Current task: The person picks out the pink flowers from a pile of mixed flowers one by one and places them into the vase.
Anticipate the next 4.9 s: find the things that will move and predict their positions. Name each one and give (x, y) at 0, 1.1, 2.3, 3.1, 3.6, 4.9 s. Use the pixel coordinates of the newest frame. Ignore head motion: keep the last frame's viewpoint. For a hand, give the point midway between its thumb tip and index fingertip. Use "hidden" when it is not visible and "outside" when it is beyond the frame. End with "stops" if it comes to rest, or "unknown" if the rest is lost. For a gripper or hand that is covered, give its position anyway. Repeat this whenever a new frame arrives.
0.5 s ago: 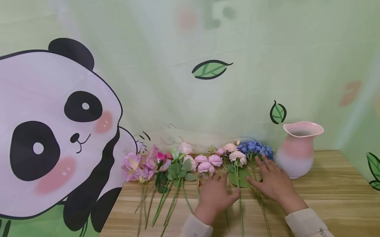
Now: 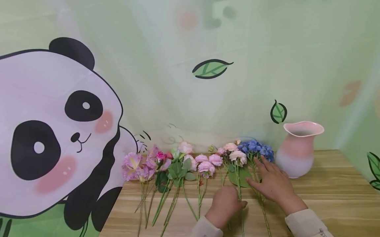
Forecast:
peach peony sprig with two blooms and a bud: (237, 160) (238, 160) (239, 154) (244, 140) (249, 139) (301, 90)
left hand: (235, 198) (234, 200) (237, 200) (240, 191) (242, 192) (233, 187)
right hand: (243, 164) (242, 170) (245, 165) (242, 155) (241, 152) (274, 112)

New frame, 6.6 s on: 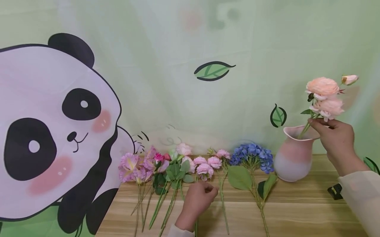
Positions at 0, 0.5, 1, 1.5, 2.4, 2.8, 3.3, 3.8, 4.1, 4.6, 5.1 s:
peach peony sprig with two blooms and a bud: (324, 107) (320, 117) (318, 119) (323, 118) (332, 116) stops
pink peony sprig with two blooms and a bud: (220, 161) (220, 161) (220, 161) (220, 161) (220, 161) (220, 161) (220, 159) (220, 158) (221, 152) (241, 137) (252, 138)
left hand: (214, 185) (213, 185) (213, 186) (211, 189) (219, 198) (220, 197) (215, 193) (212, 193) (212, 191) (225, 184) (230, 185)
right hand: (298, 121) (293, 129) (296, 128) (300, 129) (304, 149) (268, 166) (260, 178) (258, 180) (255, 178) (242, 161) (247, 150)

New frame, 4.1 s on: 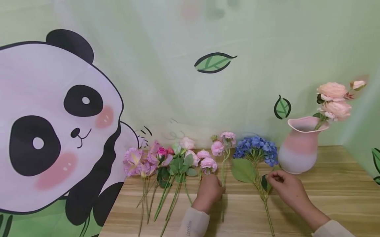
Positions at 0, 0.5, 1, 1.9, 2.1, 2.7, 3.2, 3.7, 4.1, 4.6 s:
pink peony sprig with two blooms and a bud: (224, 146) (243, 131) (254, 131) (308, 98) (328, 76) (354, 56) (314, 94) (299, 109) (297, 112) (294, 113)
left hand: (216, 184) (228, 178) (233, 179) (237, 185) (232, 185) (227, 190) (224, 190) (222, 191) (220, 192) (218, 192)
right hand: (258, 172) (245, 155) (250, 144) (295, 118) (312, 101) (344, 78) (311, 106) (302, 119) (299, 121) (295, 124)

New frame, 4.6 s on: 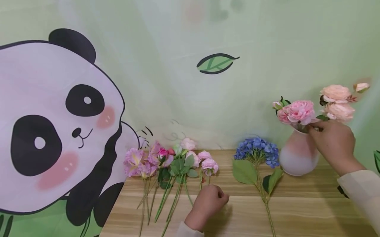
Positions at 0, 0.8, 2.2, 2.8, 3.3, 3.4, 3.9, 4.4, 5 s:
pale pink rose with leafy stem: (192, 161) (192, 161) (190, 161) (189, 160) (190, 151) (192, 150) (197, 146) (206, 145) (217, 141)
left hand: (219, 193) (182, 187) (173, 190) (177, 188) (189, 183) (190, 183) (195, 181) (200, 179) (210, 178)
right hand: (297, 126) (274, 156) (247, 180) (247, 179) (244, 176) (242, 176) (239, 177) (231, 176) (222, 170)

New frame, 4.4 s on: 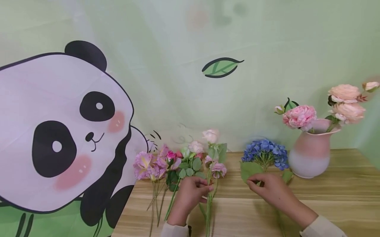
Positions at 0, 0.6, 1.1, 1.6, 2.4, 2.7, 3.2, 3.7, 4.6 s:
pale pink rose with leafy stem: (213, 147) (224, 143) (234, 143) (241, 144) (365, 69) (365, 72) (365, 77) (345, 105) (343, 115)
left hand: (208, 181) (218, 180) (228, 182) (233, 184) (225, 186) (223, 189) (220, 191) (219, 197) (212, 194)
right hand: (239, 178) (230, 172) (225, 164) (229, 165) (336, 95) unknown

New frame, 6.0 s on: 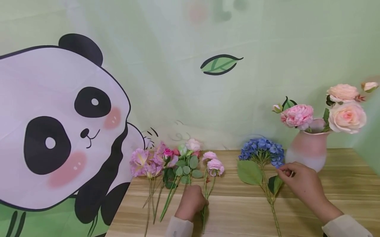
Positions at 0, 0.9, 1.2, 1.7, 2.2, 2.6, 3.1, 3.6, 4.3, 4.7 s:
pink peony sprig with two blooms and a bud: (214, 166) (217, 161) (215, 153) (230, 145) (235, 145) (237, 147) (251, 141) (326, 100) (333, 94) (321, 112)
left hand: (202, 196) (206, 193) (210, 187) (223, 189) (227, 189) (230, 190) (233, 188) (231, 187) (228, 187) (226, 187)
right hand: (269, 168) (267, 173) (263, 173) (239, 162) (232, 158) (234, 159) (245, 155) (304, 119) (309, 110) (301, 123)

